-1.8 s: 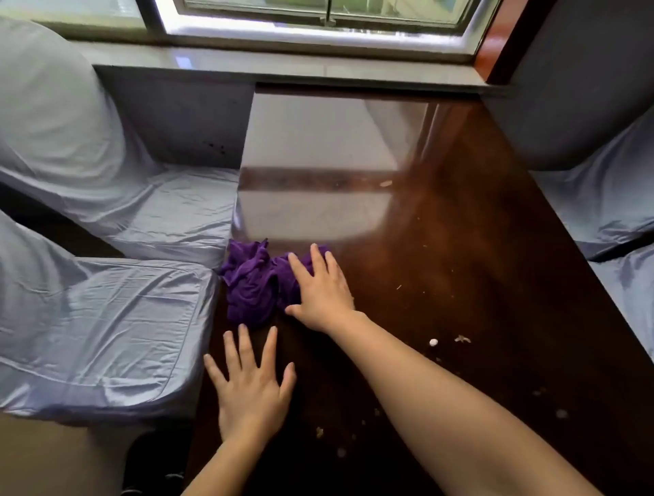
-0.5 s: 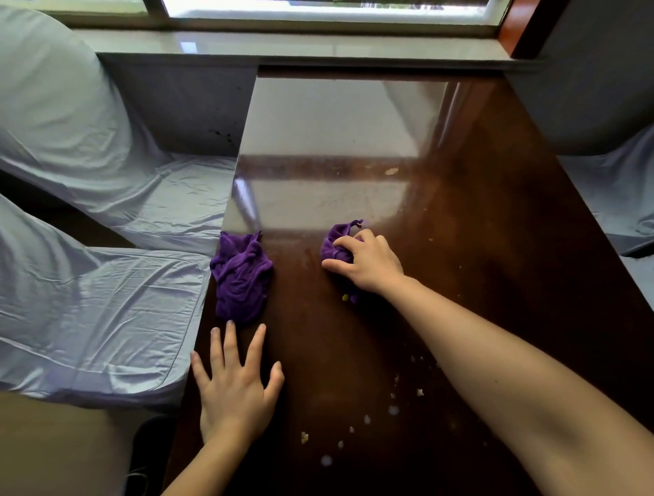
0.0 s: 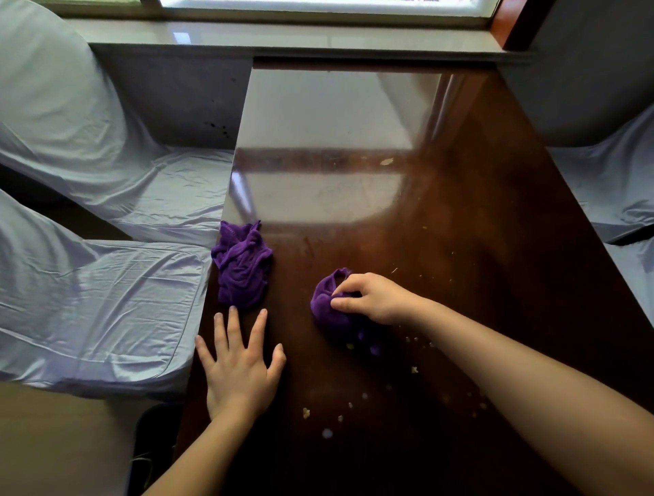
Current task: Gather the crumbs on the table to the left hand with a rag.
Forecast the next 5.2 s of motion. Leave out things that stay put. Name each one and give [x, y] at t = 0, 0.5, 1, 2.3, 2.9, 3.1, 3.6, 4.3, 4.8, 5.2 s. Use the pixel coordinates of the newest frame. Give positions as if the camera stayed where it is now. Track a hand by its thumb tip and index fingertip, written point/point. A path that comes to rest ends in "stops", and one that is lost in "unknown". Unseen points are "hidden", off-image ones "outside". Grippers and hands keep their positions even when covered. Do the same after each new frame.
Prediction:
purple rag: [340, 305] [369, 336] [503, 326] [460, 389] [400, 389] [370, 397] [398, 365] [379, 319] [403, 379] [316, 441]
bunch of food crumbs: [407, 363] [407, 363] [407, 363] [404, 395] [328, 410] [316, 409] [300, 412] [300, 412] [300, 412] [281, 428]
left hand: [278, 348]/[259, 314] [280, 348]/[260, 313] [283, 349]/[261, 313] [277, 345]/[258, 312] [269, 345]/[258, 319] [248, 347]/[244, 328] [225, 388]/[224, 363] [219, 391]/[225, 368] [217, 393]/[224, 368] [213, 395]/[223, 369]
right hand: [331, 303]/[330, 304] [384, 313]/[377, 313] [497, 306]/[500, 305] [484, 369]/[483, 365] [380, 384]/[386, 367] [386, 369]/[384, 360] [376, 387]/[390, 366] [357, 327]/[363, 311] [394, 370]/[401, 354] [295, 439]/[313, 425]

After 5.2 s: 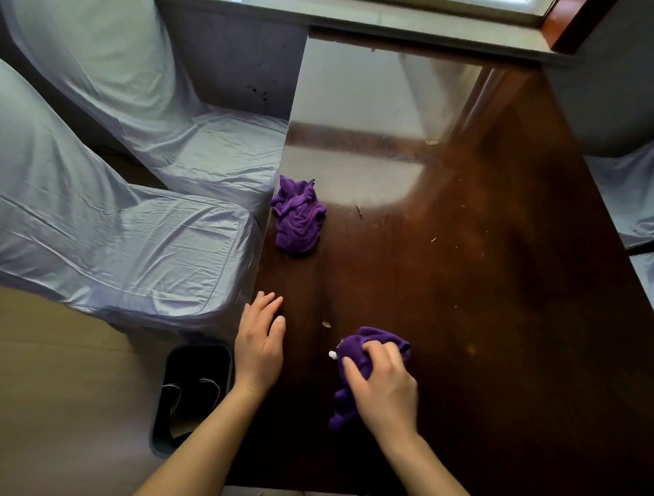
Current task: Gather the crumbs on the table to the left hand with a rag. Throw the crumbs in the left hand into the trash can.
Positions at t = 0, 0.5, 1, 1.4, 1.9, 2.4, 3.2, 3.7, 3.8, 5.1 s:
purple rag: [363, 365] [402, 324] [329, 316] [389, 344] [349, 347] [300, 330] [278, 364] [303, 351] [276, 356] [280, 362]
bunch of food crumbs: [335, 350] [325, 338] [315, 355] [306, 352] [306, 352] [280, 356] [252, 356] [257, 358] [250, 357] [227, 376]
left hand: [278, 317]/[283, 300] [259, 324]/[260, 304] [258, 351]/[256, 327] [244, 342]/[244, 320] [234, 331]/[244, 315] [223, 335]/[242, 320] [217, 339]/[238, 324] [212, 340]/[238, 329] [209, 340]/[236, 329] [205, 357]/[226, 343]
right hand: [345, 361]/[360, 354] [390, 310]/[400, 302] [334, 330]/[328, 313] [369, 354]/[383, 339] [351, 336]/[364, 323] [285, 351]/[290, 333] [256, 366]/[272, 350] [286, 353]/[300, 339] [263, 360]/[278, 346] [277, 362]/[288, 344]

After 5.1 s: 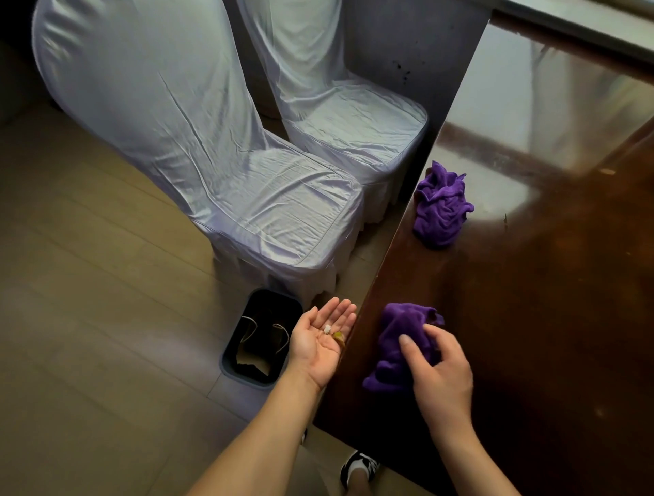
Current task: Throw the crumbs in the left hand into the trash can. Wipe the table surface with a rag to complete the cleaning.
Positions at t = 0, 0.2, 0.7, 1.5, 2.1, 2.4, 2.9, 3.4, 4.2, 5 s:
purple rag: [403, 343] [379, 340] [385, 334] [366, 341] [368, 342] [368, 342] [381, 342] [468, 341] [510, 238] [502, 226]
bunch of food crumbs: [334, 333] [334, 333] [315, 341] [228, 334] [263, 323] hidden hidden hidden hidden hidden
left hand: [322, 309]/[342, 304] [322, 311]/[342, 305] [301, 320]/[322, 312] [210, 319]/[229, 308] [239, 307]/[246, 301] [241, 321]/[244, 297] [256, 292]/[262, 283] [342, 258]/[349, 249] [441, 281]/[430, 249] [432, 275]/[423, 255]
right hand: [401, 341]/[413, 328] [359, 347]/[368, 331] [391, 324]/[393, 313] [366, 331]/[369, 313] [369, 330]/[371, 311] [367, 329]/[370, 310] [387, 324]/[384, 317] [486, 321]/[486, 315] [519, 217]/[531, 212] [449, 223]/[452, 203]

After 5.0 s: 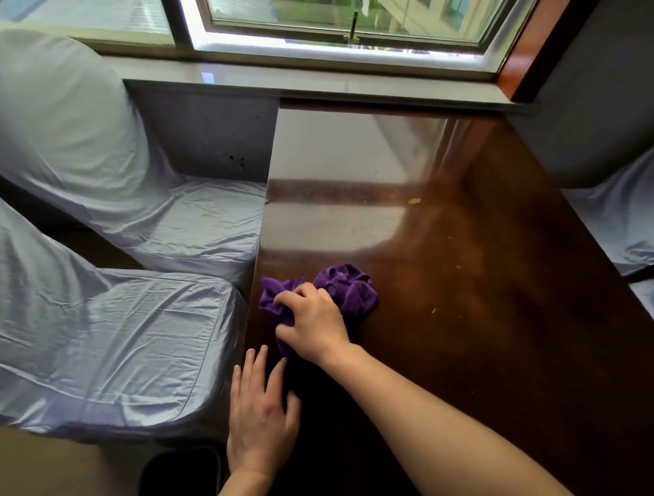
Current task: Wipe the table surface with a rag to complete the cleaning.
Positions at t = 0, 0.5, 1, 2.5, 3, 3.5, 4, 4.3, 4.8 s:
purple rag: [286, 307] [407, 369] [468, 382] [519, 309] [529, 303] [472, 367] [463, 339] [473, 313] [443, 389]
left hand: [290, 393]/[280, 367] [304, 397]/[284, 367] [400, 378]/[384, 338] [401, 383]/[384, 344] [400, 390]/[394, 351] [399, 387]/[392, 350] [399, 388]/[393, 350] [397, 384]/[393, 348] [395, 383]/[392, 348]
right hand: [283, 328]/[281, 303] [397, 407]/[400, 361] [472, 414]/[475, 375] [503, 318]/[505, 301] [519, 309]/[522, 296] [496, 402]/[474, 377] [464, 380]/[450, 351] [474, 330]/[470, 308] [472, 421]/[448, 387]

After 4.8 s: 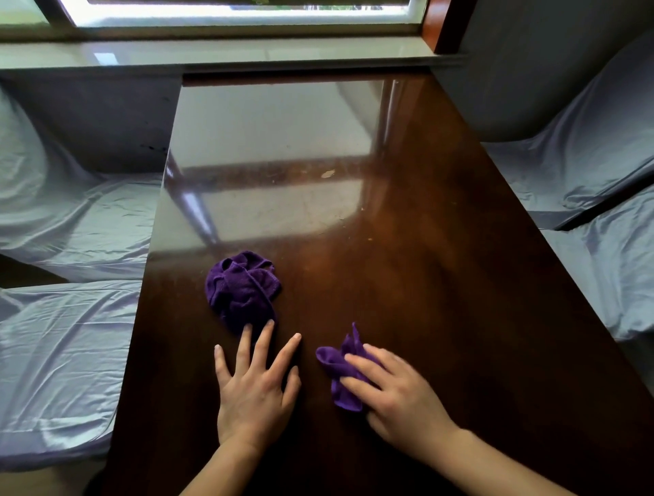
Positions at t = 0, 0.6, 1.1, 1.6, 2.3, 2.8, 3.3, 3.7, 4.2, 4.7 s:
purple rag: [347, 370] [313, 333] [342, 264] [415, 273] [369, 274] [280, 225] [313, 277] [383, 229] [460, 318] [378, 391]
left hand: [294, 372]/[294, 336] [290, 371]/[291, 340] [286, 369]/[284, 343] [287, 369]/[281, 342] [289, 373]/[283, 343] [288, 374]/[283, 342] [291, 371]/[283, 341] [292, 370]/[281, 336] [294, 371]/[281, 337] [298, 381]/[296, 346]
right hand: [372, 400]/[350, 368] [331, 376]/[314, 355] [338, 285]/[333, 271] [406, 288]/[407, 270] [383, 301]/[370, 279] [282, 240]/[275, 236] [302, 306]/[301, 287] [367, 244]/[372, 231] [469, 346]/[468, 326] [377, 430]/[368, 405]

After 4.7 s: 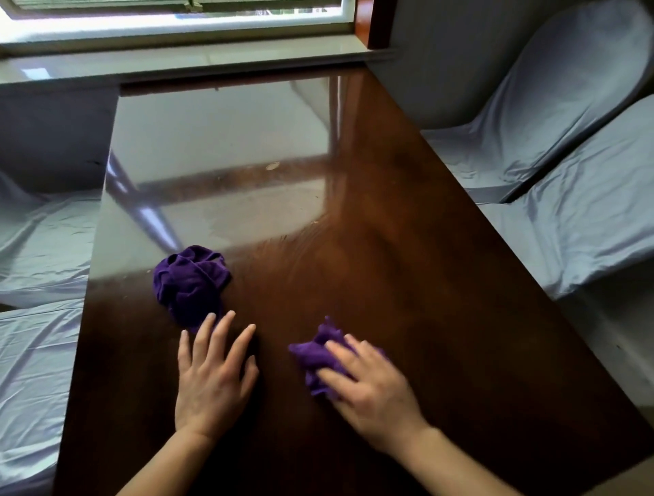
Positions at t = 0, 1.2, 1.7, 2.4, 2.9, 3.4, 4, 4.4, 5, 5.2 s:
purple rag: [327, 358] [377, 203] [303, 212] [279, 201] [337, 170] [224, 190] [362, 231] [367, 264] [409, 326] [272, 413]
left hand: [251, 361]/[247, 330] [263, 314]/[256, 280] [260, 317]/[256, 284] [254, 317]/[250, 289] [256, 319]/[249, 291] [252, 318]/[250, 289] [253, 315]/[248, 289] [255, 316]/[247, 290] [199, 422]/[194, 376] [207, 450]/[202, 400]
right hand: [328, 393]/[319, 373] [355, 214]/[363, 202] [306, 228]/[304, 218] [270, 217]/[269, 205] [321, 183]/[321, 175] [223, 204]/[221, 203] [361, 256]/[353, 244] [357, 290]/[355, 275] [391, 356]/[394, 335] [260, 470]/[252, 436]

